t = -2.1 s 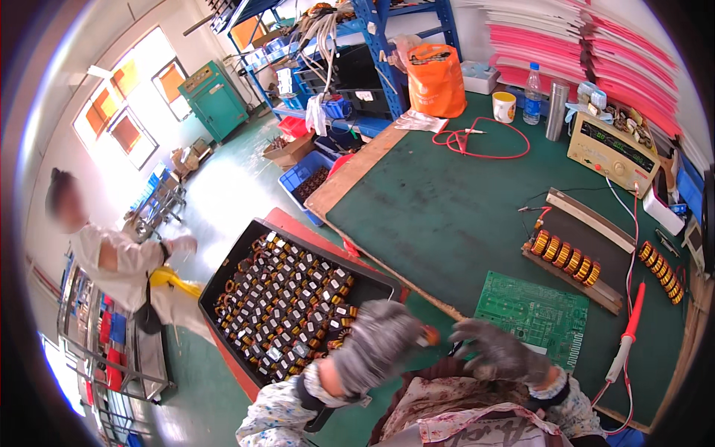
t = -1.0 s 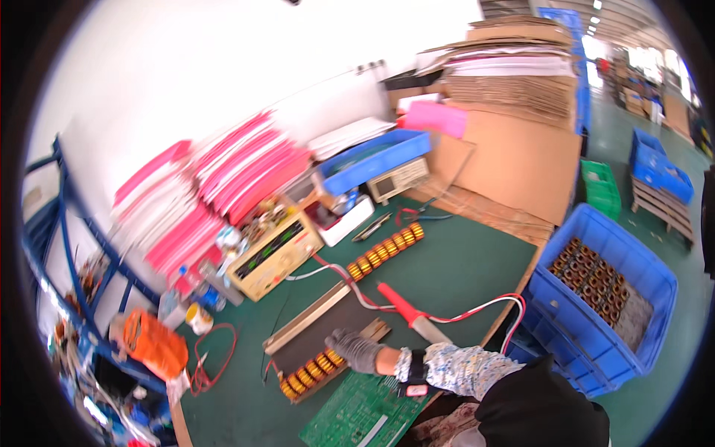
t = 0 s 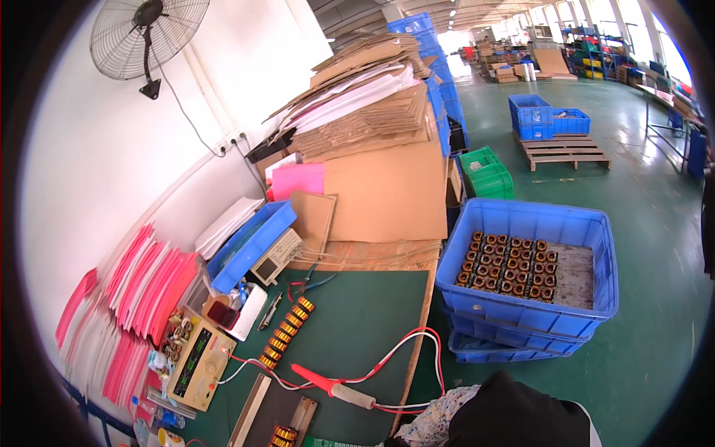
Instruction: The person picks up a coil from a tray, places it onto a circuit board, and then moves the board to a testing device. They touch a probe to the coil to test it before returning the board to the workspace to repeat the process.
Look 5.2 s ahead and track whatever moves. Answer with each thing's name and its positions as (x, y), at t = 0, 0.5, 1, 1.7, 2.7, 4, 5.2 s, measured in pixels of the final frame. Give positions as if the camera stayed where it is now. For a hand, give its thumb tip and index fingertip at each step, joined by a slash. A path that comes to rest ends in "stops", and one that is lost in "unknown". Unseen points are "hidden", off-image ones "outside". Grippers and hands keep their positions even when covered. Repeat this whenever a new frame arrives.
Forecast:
green circuit board: (330, 444) (330, 444) (330, 444) (330, 444) outside stops
red test probe: (332, 387) (332, 387) (332, 387) (332, 387) (332, 387) (371, 415) (368, 408)
left hand: (348, 437)/(333, 429) outside outside outside outside outside outside
right hand: outside/(289, 425) (306, 420)/(281, 404) (309, 432)/(278, 415) outside (325, 416)/(292, 404) (404, 416)/(378, 400) (411, 408)/(384, 398)

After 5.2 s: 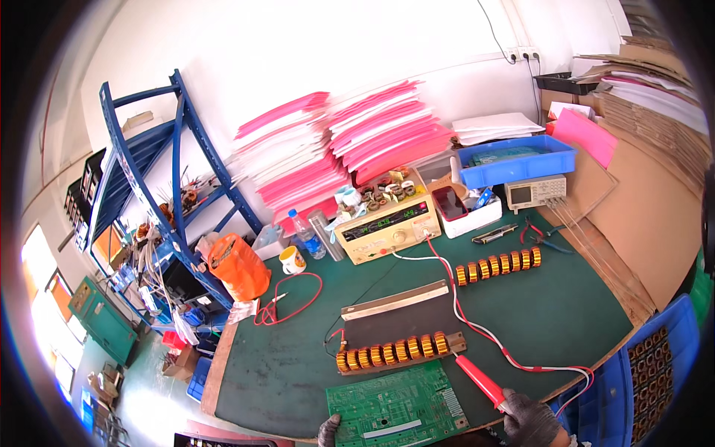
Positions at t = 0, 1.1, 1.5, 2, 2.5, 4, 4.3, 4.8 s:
red test probe: (494, 391) (476, 324) (467, 327) stops
copper wound coil: (441, 343) (441, 343) (441, 344) (454, 392) (435, 409) (545, 254) stops
copper wound coil: (427, 345) (427, 345) (427, 345) (427, 345) (427, 345) (435, 343) (446, 385) (439, 407)
left hand: (329, 418)/(344, 413) (349, 416)/(361, 411) (346, 418)/(358, 411) stops
right hand: (507, 419)/(506, 391) (486, 355)/(499, 318) (450, 352)/(444, 324) (454, 390)/(457, 386) (435, 416)/(437, 398) (437, 355)/(434, 328) (450, 380)/(449, 373) (441, 411)/(442, 396)

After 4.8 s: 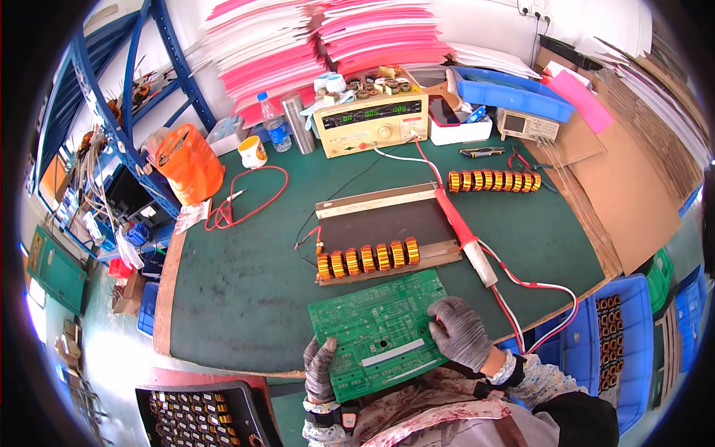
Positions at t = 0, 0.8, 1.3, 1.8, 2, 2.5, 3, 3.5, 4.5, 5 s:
copper wound coil: (440, 324) (539, 189) (541, 184) stops
copper wound coil: (412, 250) (412, 250) (412, 250) (429, 261) (460, 302) (448, 319) (487, 272) (542, 191) (549, 184) (549, 184)
copper wound coil: (398, 254) (398, 254) (398, 254) (398, 254) (398, 254) (398, 254) (398, 254) (398, 254) (401, 256) (459, 311)
left hand: (331, 342)/(336, 328) (317, 346)/(317, 336) (323, 344)/(324, 332) (331, 342)/(337, 329) (331, 340)/(336, 327) (332, 342)/(337, 327) (326, 345)/(332, 330) (318, 344)/(316, 334) (333, 340)/(338, 325) (325, 341)/(334, 327)
right hand: (431, 330)/(433, 312) (538, 198)/(541, 180) (532, 194)/(537, 170) (419, 281)/(419, 251) (447, 310)/(446, 296) (439, 320)/(442, 305) (474, 290)/(479, 262) (540, 200)/(542, 182) (397, 267)/(395, 240) (449, 314)/(448, 307)

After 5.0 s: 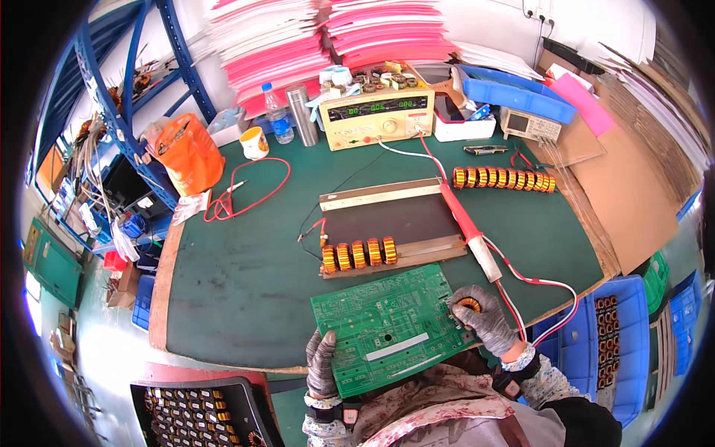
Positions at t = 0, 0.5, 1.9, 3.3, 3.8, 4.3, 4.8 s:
copper wound coil: (468, 306) (451, 319) (555, 188) (561, 185) stops
copper wound coil: (390, 250) (390, 250) (390, 250) (460, 311) (463, 310) (563, 201) (561, 188)
left hand: (331, 335)/(339, 321) (332, 337)/(340, 322) (320, 338)/(318, 327) (330, 336)/(339, 325) (327, 335)/(339, 325) (317, 338)/(318, 327) (315, 339)/(314, 330)
right hand: (455, 310)/(454, 303) (441, 329)/(441, 309) (550, 200)/(550, 179) (449, 312)/(450, 303) (455, 326)/(455, 295) (559, 209)/(564, 192) (557, 201)/(561, 180)

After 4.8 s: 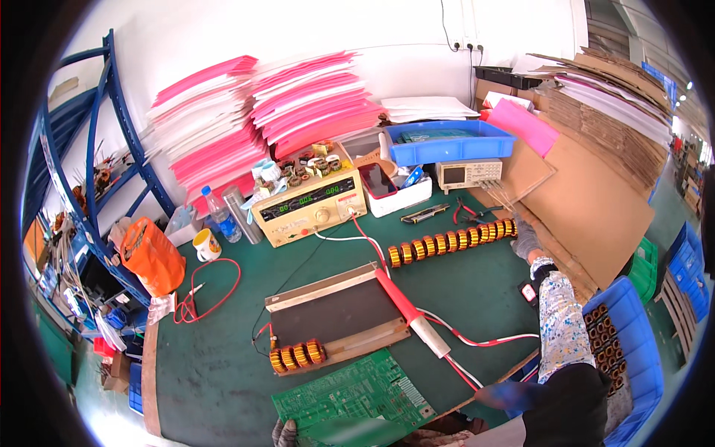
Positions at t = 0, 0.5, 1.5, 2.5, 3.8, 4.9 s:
green circuit board: (352, 405) (344, 397) (345, 420) (348, 413) (353, 407) (348, 414)
copper wound coil: (315, 352) (315, 352) (315, 352) (412, 385) (409, 268) (404, 273)
copper wound coil: (302, 355) (302, 355) (302, 355) (302, 355) (302, 355) (414, 383)
left hand: (287, 425)/(288, 415) (307, 407)/(309, 397) (299, 421)/(306, 409) (287, 424)/(302, 413) stops
right hand: (515, 238)/(516, 216) outside (287, 380)/(277, 356) (400, 386)/(401, 381) (406, 280)/(403, 257) (406, 381)/(408, 376)

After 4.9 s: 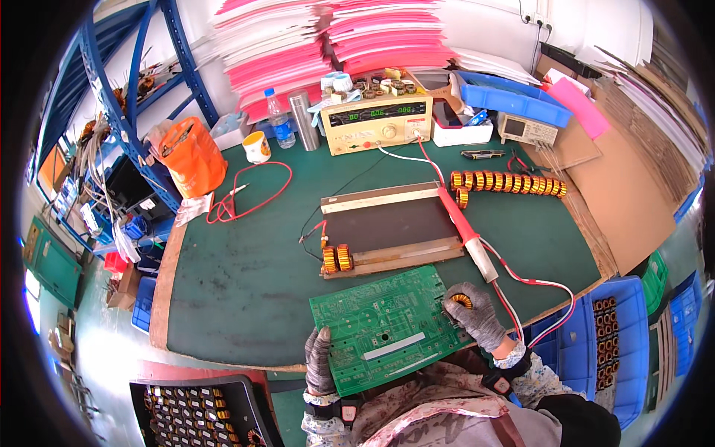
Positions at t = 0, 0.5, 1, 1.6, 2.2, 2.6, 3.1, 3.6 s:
copper wound coil: (460, 303) (446, 320) (480, 200) (472, 198) stops
copper wound coil: (344, 257) (344, 257) (344, 257) (344, 257) (449, 295) (458, 304) (458, 296) (483, 199)
right hand: (448, 304)/(449, 300) (439, 338)/(436, 309) (473, 214)/(479, 188) (402, 253)/(395, 224) (433, 302)/(434, 292) (446, 305)/(449, 299) (454, 311)/(452, 282) (481, 212)/(484, 188)

